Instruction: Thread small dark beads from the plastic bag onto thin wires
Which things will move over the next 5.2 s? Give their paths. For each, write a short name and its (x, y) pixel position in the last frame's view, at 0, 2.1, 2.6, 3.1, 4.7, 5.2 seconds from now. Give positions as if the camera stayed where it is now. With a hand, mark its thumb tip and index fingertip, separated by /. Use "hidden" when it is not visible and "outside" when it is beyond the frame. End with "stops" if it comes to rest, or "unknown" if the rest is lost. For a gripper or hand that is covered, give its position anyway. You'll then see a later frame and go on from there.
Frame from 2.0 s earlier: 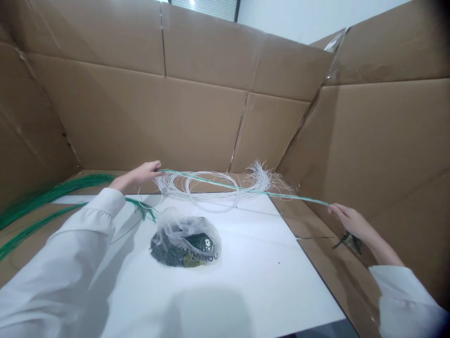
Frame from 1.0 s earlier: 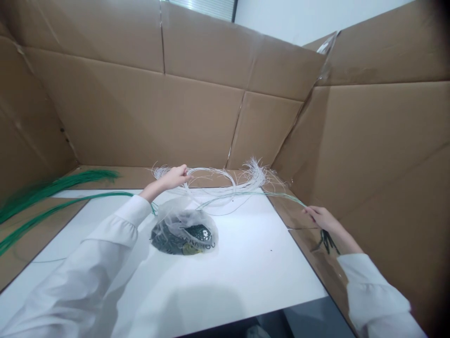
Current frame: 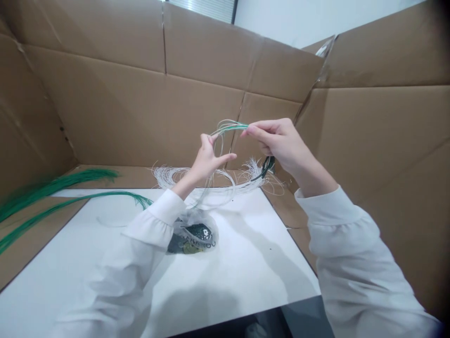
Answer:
green and white wire bundle with dark beaded ends: (224, 130) (246, 214) (258, 215) stops
single thin green wire: hidden hidden (111, 259) (101, 237) hidden hidden
left hand: (234, 157)/(218, 141) (170, 197)/(169, 198) (94, 98)/(116, 114) (50, 122)/(70, 130) unknown
right hand: (249, 129)/(245, 138) (290, 219)/(294, 224) (233, 218)/(232, 206) (224, 215)/(218, 208) (209, 212)/(206, 210) (222, 185)/(220, 186)

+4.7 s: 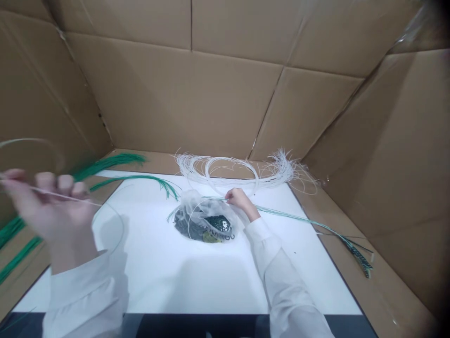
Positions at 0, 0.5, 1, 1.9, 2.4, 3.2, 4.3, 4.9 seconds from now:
single thin green wire: hidden hidden (151, 215) (99, 232) (89, 242) (92, 232) (104, 238) (100, 226)
single thin white wire: hidden hidden (146, 143) (164, 162) (201, 182) (207, 186) (237, 195) (207, 185)
right hand: (229, 202)/(225, 200) (244, 177)/(242, 177) (233, 192)/(230, 192) (227, 194)/(225, 194) (216, 191)/(211, 183) (222, 192)/(223, 198) (232, 181)/(227, 183) (237, 194)/(235, 197)

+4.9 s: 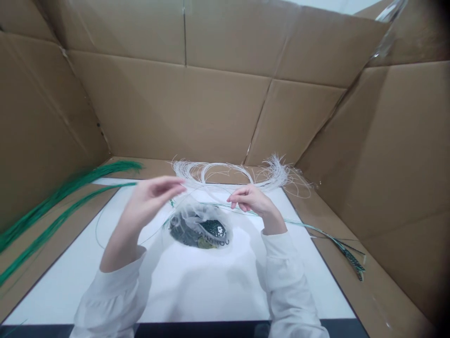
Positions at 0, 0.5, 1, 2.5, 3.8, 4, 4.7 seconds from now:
single thin green wire: (96, 235) (294, 160) (238, 274) (238, 270) outside (182, 329) (251, 304)
single thin white wire: (200, 192) hidden hidden hidden (191, 232) (191, 254) (210, 218)
right hand: (230, 199)/(228, 203) (317, 174)/(310, 172) (327, 179)/(329, 174) (284, 202)/(274, 195) (211, 187)/(207, 198) (229, 181)/(224, 190) (225, 179)/(216, 177)

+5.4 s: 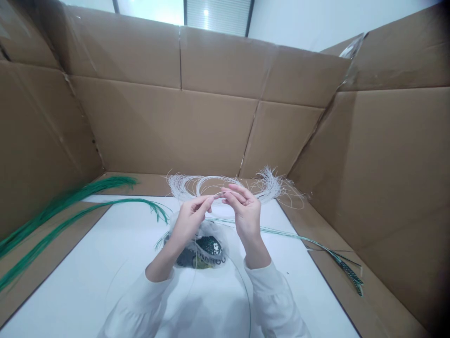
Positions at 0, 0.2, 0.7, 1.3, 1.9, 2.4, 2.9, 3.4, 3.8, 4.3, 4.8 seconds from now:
single thin green wire: (248, 300) (247, 302) (244, 304) (251, 299) (238, 207) (121, 244) (114, 245) (118, 239) (119, 238) (118, 239) (117, 244)
single thin white wire: (217, 195) (221, 194) (227, 195) (223, 202) (297, 207) (247, 202) (220, 208) (211, 207) (211, 209) (208, 210) (208, 226)
left hand: (214, 198)/(217, 209) (216, 200)/(212, 216) (219, 204)/(215, 222) (223, 215)/(224, 197) (148, 217)/(152, 220) (104, 214)/(88, 220) (216, 210)/(217, 219) (205, 202)/(204, 207) (206, 205)/(204, 209) (206, 205)/(204, 210) (217, 226)/(216, 231)
right hand: (227, 193)/(229, 186) (232, 191)/(233, 186) (239, 190)/(241, 184) (227, 205)/(227, 201) (352, 203)/(365, 207) (283, 198)/(286, 193) (226, 208)/(228, 203) (221, 243)/(219, 241) (217, 246)/(212, 235) (216, 238)/(214, 238) (232, 232)/(232, 229)

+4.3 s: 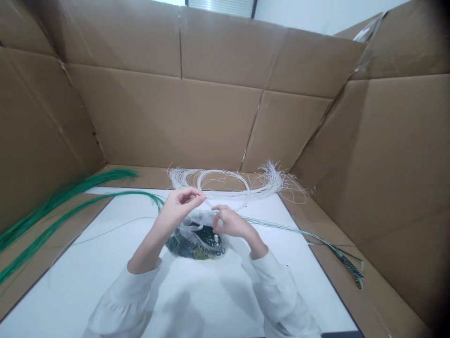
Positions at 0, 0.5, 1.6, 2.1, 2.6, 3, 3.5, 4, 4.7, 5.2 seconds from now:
single thin white wire: (208, 202) (207, 217) (202, 209) (206, 213) (201, 218) (203, 238) (206, 238) (207, 234) (211, 234) (212, 232)
small dark bead: hidden (232, 219) (225, 215) (222, 212) (221, 214) (218, 217) stops
left hand: (206, 197)/(204, 201) (216, 217)/(216, 223) (213, 211)/(211, 213) (220, 214)/(221, 216) (219, 217)/(222, 219) (215, 223)/(221, 220) (212, 222)/(217, 217) (212, 221)/(216, 217) (211, 221)/(215, 221) (212, 221)/(216, 222)
right hand: (216, 230)/(214, 229) (231, 224)/(231, 221) (225, 219)/(227, 217) (226, 217)/(220, 216) (225, 219)/(222, 218) (222, 220)/(219, 219) (221, 220)/(216, 217) (225, 221)/(217, 217) (219, 219)/(215, 222) (218, 219)/(214, 223)

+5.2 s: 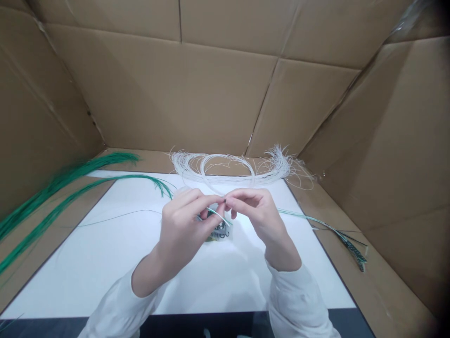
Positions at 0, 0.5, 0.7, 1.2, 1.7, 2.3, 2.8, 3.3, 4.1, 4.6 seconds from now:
single thin green wire: (120, 215) (120, 214) (121, 212) (122, 211) (118, 213) (113, 217) (114, 227) stops
single thin white wire: (220, 216) (214, 188) (216, 188) (207, 187) (211, 180) (194, 191) (197, 204) stops
small dark bead: (225, 200) (248, 192) (251, 191) hidden hidden hidden hidden hidden hidden hidden
left hand: (220, 205)/(224, 206) (216, 186)/(218, 186) (214, 186)/(220, 192) (212, 187)/(212, 189) (211, 179)/(210, 189) (214, 185)/(213, 190) (223, 195)/(223, 199) stops
right hand: (226, 202)/(222, 206) (256, 197)/(255, 196) (256, 197)/(255, 196) (221, 222)/(216, 222) (216, 218)/(212, 217) (222, 213)/(217, 213) (235, 197)/(237, 189) (236, 199)/(239, 195) (235, 205)/(238, 185) (233, 202)/(236, 189)

